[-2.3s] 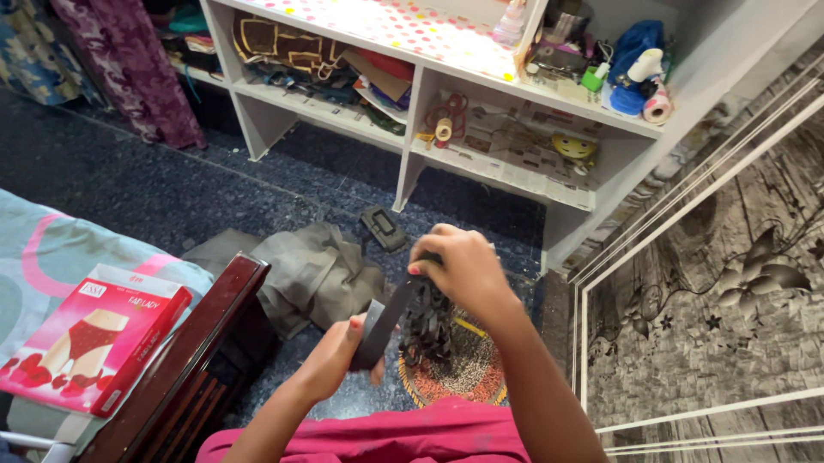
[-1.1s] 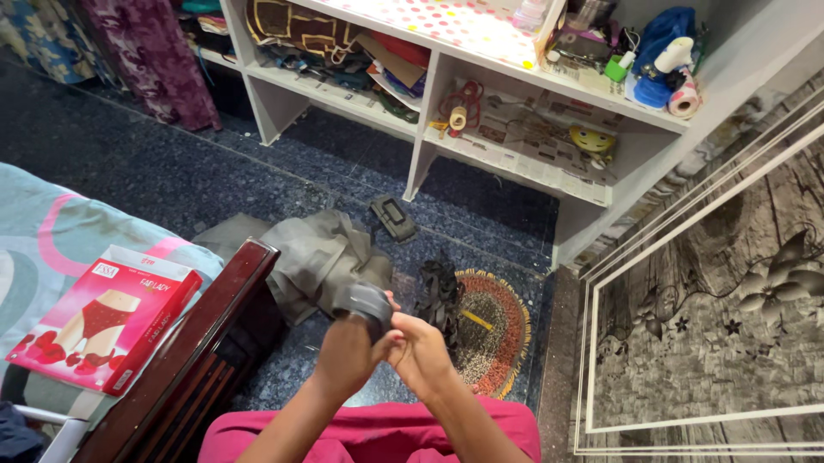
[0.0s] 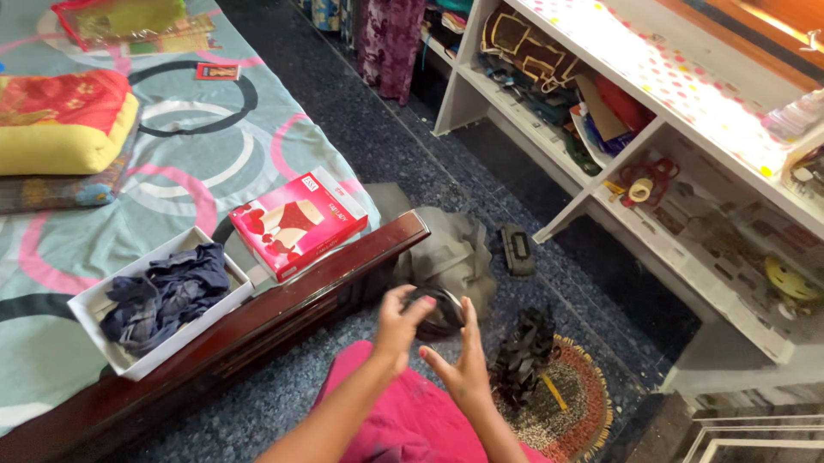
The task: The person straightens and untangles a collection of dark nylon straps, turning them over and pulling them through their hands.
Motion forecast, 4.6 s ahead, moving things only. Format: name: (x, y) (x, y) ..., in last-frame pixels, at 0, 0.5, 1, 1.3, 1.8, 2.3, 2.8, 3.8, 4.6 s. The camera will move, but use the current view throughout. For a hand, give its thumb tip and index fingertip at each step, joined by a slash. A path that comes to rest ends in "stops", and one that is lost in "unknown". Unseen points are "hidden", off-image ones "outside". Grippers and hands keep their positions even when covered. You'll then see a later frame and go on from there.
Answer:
rolled dark nylon strap: (434, 313) (301, 227) (277, 224) stops
tangled bundle of dark nylon straps: (524, 356) (524, 356) (524, 356) (524, 356) (524, 356) (491, 252) (468, 320) (498, 318) (506, 309)
left hand: (428, 301)/(416, 287) (295, 215)/(278, 215) (445, 301)/(450, 271) (345, 287)/(344, 263) (354, 304)/(349, 285) (423, 335)/(423, 319) (460, 334)/(432, 304) (470, 303)/(465, 289) (500, 323)/(491, 295)
right hand: (422, 351)/(467, 300) (465, 339)/(487, 315) (485, 314)/(478, 301) (388, 308)/(363, 308) (458, 281)/(467, 270) (509, 281)/(522, 274) (503, 351)/(507, 336) (534, 381)/(535, 393) (534, 334)/(568, 310)

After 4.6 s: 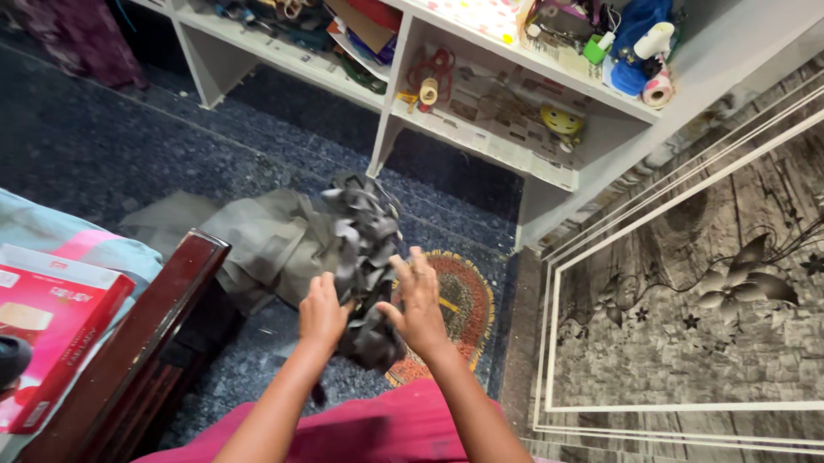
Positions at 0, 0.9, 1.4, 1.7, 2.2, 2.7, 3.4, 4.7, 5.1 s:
tangled bundle of dark nylon straps: (363, 270) (367, 282) (384, 304) (409, 305) (445, 332) (409, 317) (372, 352) (375, 347) (386, 331)
left hand: (353, 300)/(331, 280) (345, 267)/(338, 267) (276, 268)/(271, 268) (251, 281)/(253, 277) (248, 295)/(254, 304) (396, 317)/(374, 274) (364, 301)/(362, 289) (360, 275)/(354, 266) (383, 306)/(345, 281)
right hand: (379, 302)/(396, 262) (411, 282)/(422, 286) (504, 285)/(503, 287) (562, 301)/(565, 305) (571, 306)/(570, 307) (435, 286)/(430, 287) (484, 307)/(482, 305) (401, 317)/(405, 317) (410, 299)/(408, 299)

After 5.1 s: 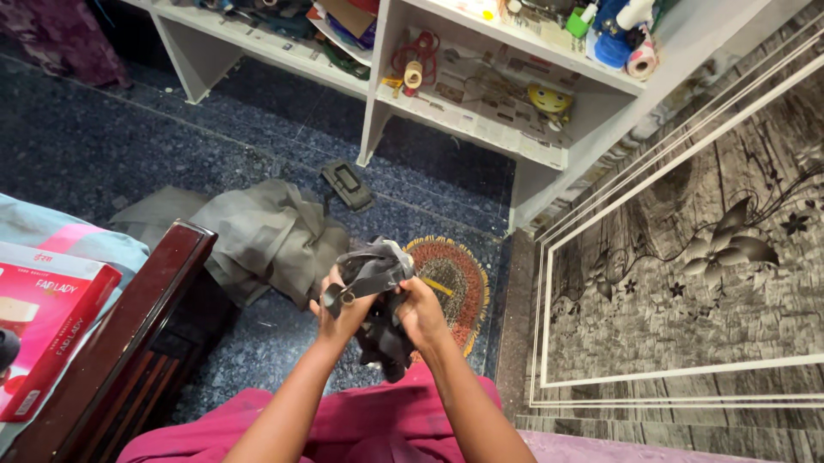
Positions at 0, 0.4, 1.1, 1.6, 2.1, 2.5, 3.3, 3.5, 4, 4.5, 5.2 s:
tangled bundle of dark nylon straps: (377, 302) (329, 293) (348, 295) (392, 323) (399, 303) (376, 356) (342, 305) (334, 302) (327, 303) (355, 309) (357, 313)
left hand: (379, 289)/(341, 267) (297, 256)/(279, 256) (264, 257)/(243, 252) (350, 299)/(347, 277) (379, 309)/(364, 297) (316, 316)/(314, 315) (307, 247)/(318, 246) (304, 253)/(315, 244) (289, 262)/(281, 239) (334, 263)/(331, 261) (338, 247)/(338, 249)
right hand: (405, 281)/(403, 281) (425, 288)/(411, 290) (658, 331)/(642, 344) (455, 209)/(444, 236) (523, 181)/(513, 199) (635, 228)/(621, 239) (387, 291)/(381, 264) (406, 291)/(396, 249) (373, 284)/(379, 285) (353, 293)/(360, 303) (360, 289)/(369, 301)

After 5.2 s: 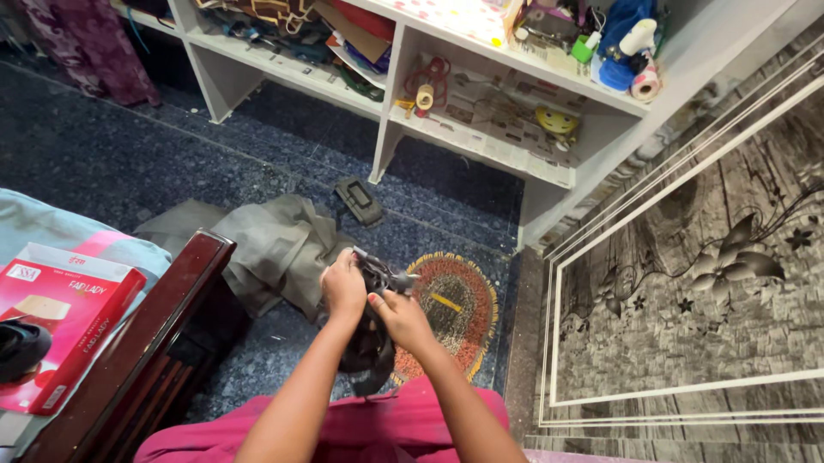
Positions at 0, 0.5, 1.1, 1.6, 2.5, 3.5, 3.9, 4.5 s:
tangled bundle of dark nylon straps: (371, 319) (353, 305) (358, 313) (390, 335) (351, 312) (354, 300) (354, 316) (369, 285)
left hand: (354, 255)/(353, 256) (279, 236)/(282, 238) (276, 241)/(285, 243) (379, 344)/(377, 299) (344, 290)/(344, 283) (353, 275)/(327, 273) (310, 250)/(302, 248) (348, 287)/(360, 275)
right hand: (374, 295)/(383, 307) (415, 346)/(424, 360) (484, 366)/(495, 373) (398, 301)/(406, 321) (409, 309)/(402, 303) (384, 325)/(389, 326) (470, 323)/(460, 329) (421, 301)/(434, 279)

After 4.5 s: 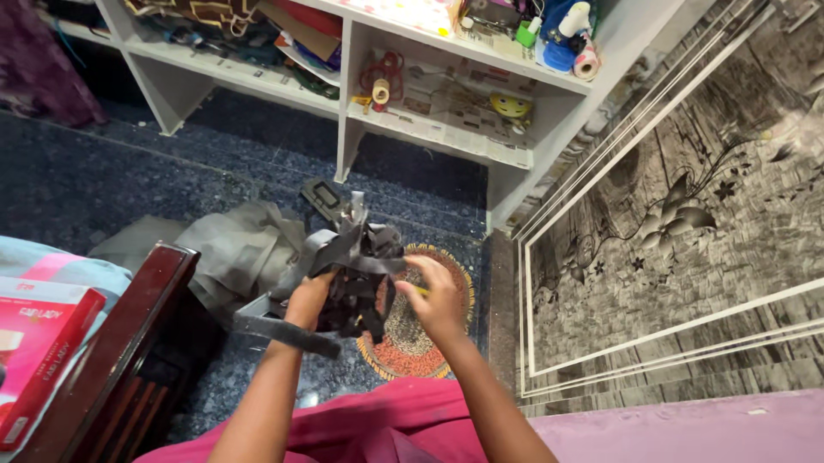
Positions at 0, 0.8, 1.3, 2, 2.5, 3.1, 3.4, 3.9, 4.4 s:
tangled bundle of dark nylon straps: (348, 280) (387, 295) (360, 320) (395, 318) (350, 299) (385, 285) (377, 295) (302, 329) (350, 317)
left hand: (328, 285)/(337, 272) (331, 254)/(337, 247) (327, 236)/(326, 239) (313, 237)/(327, 238) (367, 254)/(369, 246) (344, 295)/(327, 276) (337, 277)/(322, 253) (322, 269)/(310, 244) (329, 281)/(327, 257)
right hand: (400, 285)/(410, 263) (382, 273)/(385, 254) (383, 292)/(384, 285) (472, 290)/(470, 281) (368, 277)/(370, 264) (421, 244)/(420, 249) (441, 245)/(435, 248) (375, 299)/(372, 282) (383, 270)/(374, 262)

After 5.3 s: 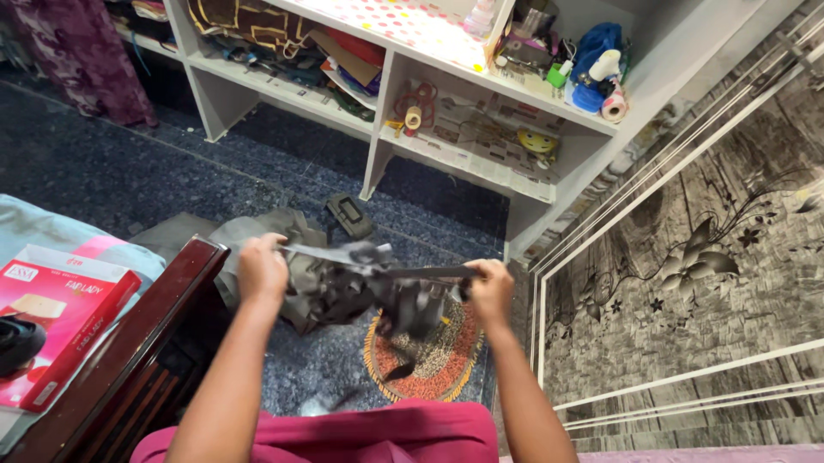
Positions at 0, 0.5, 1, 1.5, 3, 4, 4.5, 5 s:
tangled bundle of dark nylon straps: (367, 288) (368, 309) (358, 311) (386, 327) (377, 293) (362, 317) (436, 310) (416, 299)
left hand: (274, 252)/(279, 239) (305, 257)/(301, 247) (333, 270)/(301, 242) (375, 293)/(365, 278) (398, 304)/(328, 245) (354, 257)/(350, 268) (266, 234)/(281, 242) (361, 258)/(359, 246)
right hand: (477, 272)/(470, 263) (439, 276)/(438, 272) (402, 273)/(400, 266) (384, 274)/(382, 246) (407, 234)/(407, 218) (378, 296)/(386, 287) (466, 295)/(467, 290) (454, 290)/(454, 288)

